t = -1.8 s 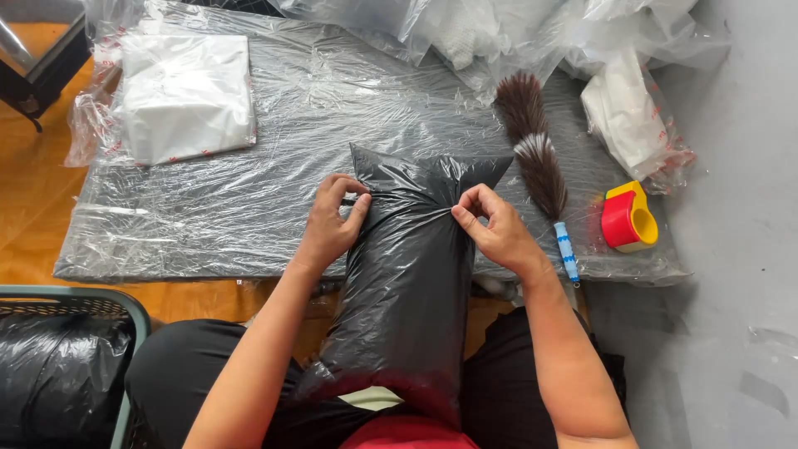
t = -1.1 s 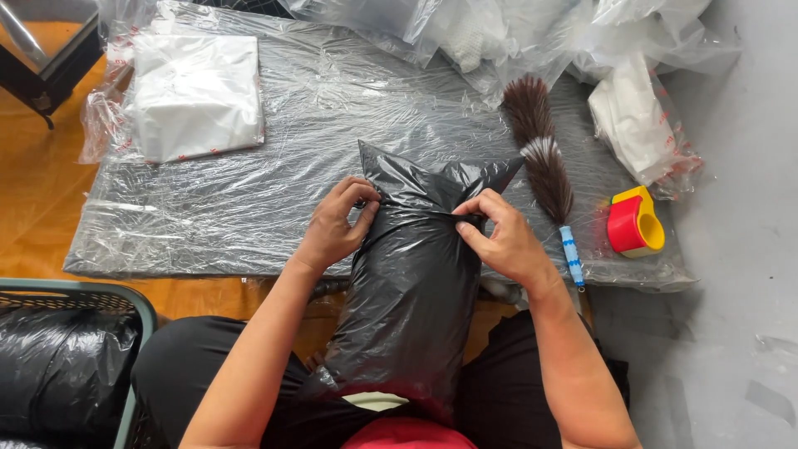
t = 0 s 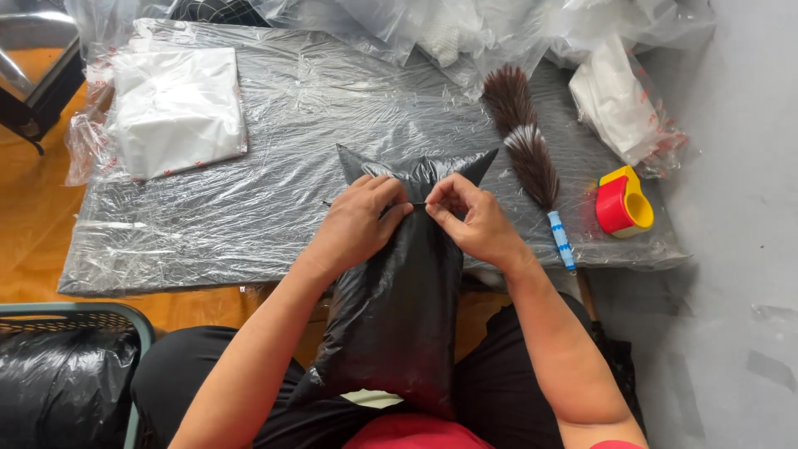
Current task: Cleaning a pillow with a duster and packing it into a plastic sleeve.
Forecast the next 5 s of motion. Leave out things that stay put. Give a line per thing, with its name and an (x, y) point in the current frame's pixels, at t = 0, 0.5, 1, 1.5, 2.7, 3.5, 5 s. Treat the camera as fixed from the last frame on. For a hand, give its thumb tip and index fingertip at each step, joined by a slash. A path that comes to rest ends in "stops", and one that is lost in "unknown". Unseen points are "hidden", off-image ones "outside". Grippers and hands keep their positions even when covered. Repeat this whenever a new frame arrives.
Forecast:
pillow in black plastic sleeve: (397, 284) (417, 270) (445, 233) (456, 144) (449, 140) (453, 146) (437, 150)
left hand: (407, 211)/(399, 206) (405, 195)/(393, 196) (370, 176)/(370, 177) (381, 100)/(384, 100) (447, 204)/(448, 188) (402, 185)/(397, 181) (373, 160)/(373, 153)
right hand: (431, 211)/(432, 203) (475, 212)/(477, 203) (486, 190)/(506, 170) (484, 166)/(523, 138) (500, 186)/(503, 183) (457, 218)/(455, 212) (450, 204)/(443, 190)

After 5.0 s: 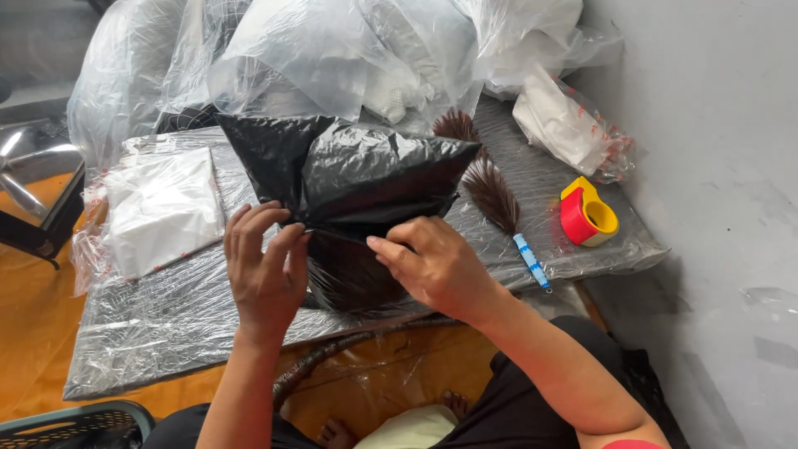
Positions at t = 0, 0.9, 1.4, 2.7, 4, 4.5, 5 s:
pillow in black plastic sleeve: (357, 210) (354, 214) (349, 226) (296, 230) (301, 224) (294, 236) (272, 242)
left hand: (305, 228)/(303, 222) (290, 237)/(289, 233) (288, 233)/(291, 225) (268, 250)/(261, 244) (280, 252)/(294, 247) (256, 250)/(259, 242) (196, 244)/(194, 240)
right hand: (378, 253)/(367, 242) (438, 219)/(441, 215) (442, 215)/(444, 211) (351, 231)/(339, 215) (341, 242)/(349, 225) (343, 238)/(347, 236) (329, 253)/(329, 241)

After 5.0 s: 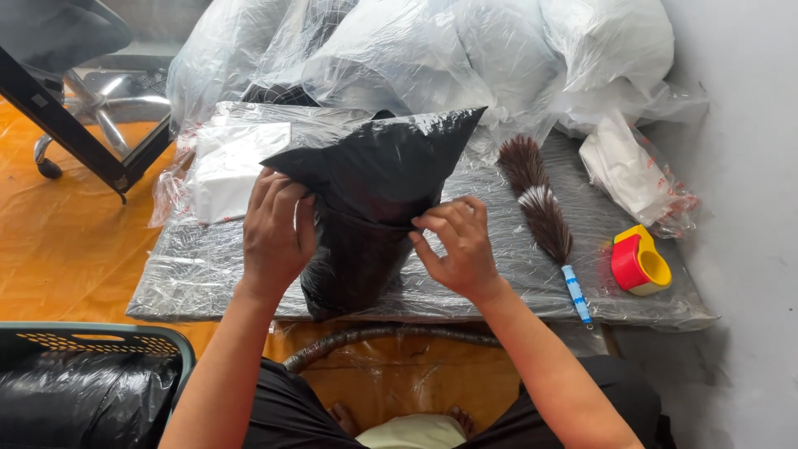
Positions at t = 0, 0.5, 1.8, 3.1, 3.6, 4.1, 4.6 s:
pillow in black plastic sleeve: (368, 210) (373, 207) (425, 242) (408, 293) (418, 249) stops
feather duster with blue handle: (544, 221) (544, 221) (544, 221) (544, 221) (544, 221) (537, 209) (476, 271)
left hand: (308, 195)/(307, 191) (311, 183)/(311, 179) (359, 188)/(359, 183) (427, 211)/(426, 201) (361, 220)/(343, 239) (363, 228)/(343, 240) (363, 229)/(342, 213)
right hand: (409, 232)/(414, 221) (440, 220)/(442, 219) (492, 234)/(500, 228) (433, 380)/(427, 355) (552, 237)/(576, 222) (567, 276)/(576, 274) (507, 394)/(519, 353)

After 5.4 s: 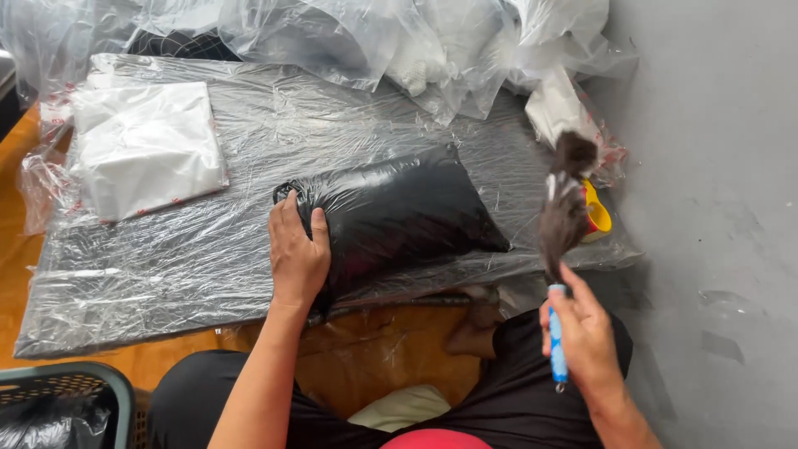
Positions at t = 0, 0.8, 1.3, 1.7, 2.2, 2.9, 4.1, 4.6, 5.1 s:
pillow in black plastic sleeve: (389, 224) (386, 225) (382, 225) (383, 226) (389, 223) (391, 224) (397, 180) (408, 173) (399, 192)
feather duster with blue handle: (562, 231) (504, 217) (492, 225) (467, 246) (377, 309) (532, 191) (523, 168) (523, 168) (521, 189)
left hand: (320, 214)/(292, 194) (321, 221)/(295, 198) (318, 218)/(295, 197) (316, 217)/(292, 195) (311, 222)/(300, 219) (322, 225)/(296, 199) (339, 217)/(316, 188) (341, 234)/(333, 211) (381, 209)/(330, 200)
right hand: (555, 297)/(557, 265) (534, 299)/(525, 276) (496, 336)/(505, 307) (485, 359)/(489, 326) (462, 395)/(446, 358) (541, 240)/(543, 229) (487, 160)/(460, 154) (484, 197)/(492, 187) (523, 224)/(523, 225)

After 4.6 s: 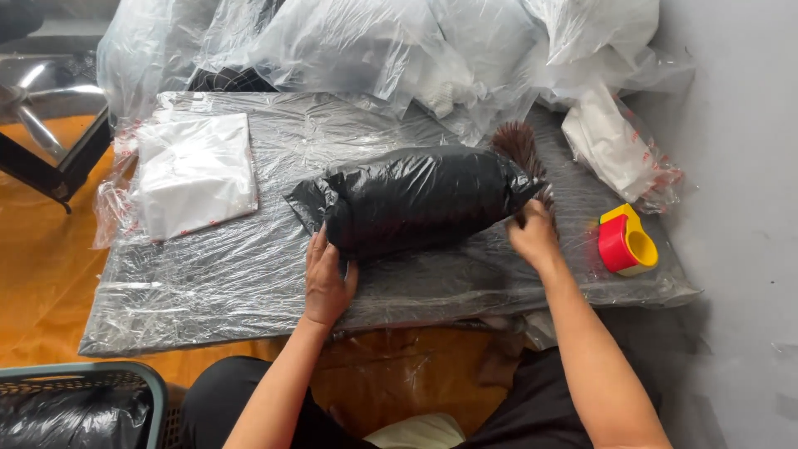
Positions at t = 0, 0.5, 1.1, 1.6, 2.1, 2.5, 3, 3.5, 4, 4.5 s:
pillow in black plastic sleeve: (418, 200) (404, 219) (395, 232) (394, 242) (406, 243) (406, 243) (405, 244) (410, 249) (400, 249) (404, 251)
feather duster with blue handle: (534, 187) (538, 216) (467, 287) (494, 297) (391, 325) (361, 344) (379, 348) (425, 309) (477, 292) (579, 255)
left hand: (351, 257)/(342, 236) (385, 236)/(337, 226) (340, 258)/(335, 255) (346, 291)/(340, 264) (365, 302)/(336, 275) (372, 310)/(367, 284) (372, 321)/(370, 316) (365, 296)/(337, 269) (362, 294)/(335, 269) (362, 291)/(337, 275)
right hand: (507, 221)/(517, 210) (552, 250)/(553, 251) (496, 341)/(490, 313) (499, 355)/(502, 313) (458, 401)/(443, 351) (453, 430)/(430, 377) (474, 410)/(454, 362) (501, 390)/(493, 339) (527, 367)/(524, 328) (589, 319)/(584, 293)

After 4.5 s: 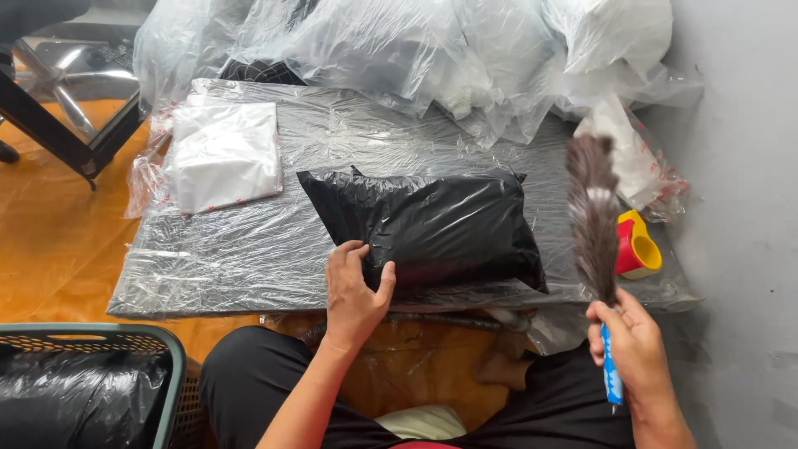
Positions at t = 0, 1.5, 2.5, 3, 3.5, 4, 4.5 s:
pillow in black plastic sleeve: (430, 232) (436, 253) (461, 195) (439, 209) (436, 220) (438, 233) (442, 224)
feather duster with blue handle: (596, 243) (569, 214) (548, 148) (548, 148) (594, 203) (501, 267) (486, 278)
left hand: (389, 266)/(367, 250) (370, 230)/(333, 203) (394, 238)/(326, 189) (379, 243)/(349, 228) (370, 233)/(355, 235) (365, 250)/(356, 252) (369, 233)/(358, 232)
right hand: (601, 310)/(598, 287) (580, 259)/(582, 235) (549, 211)/(532, 205) (547, 234)/(568, 228) (582, 260)/(572, 266) (514, 353)/(498, 351) (504, 354)/(487, 355)

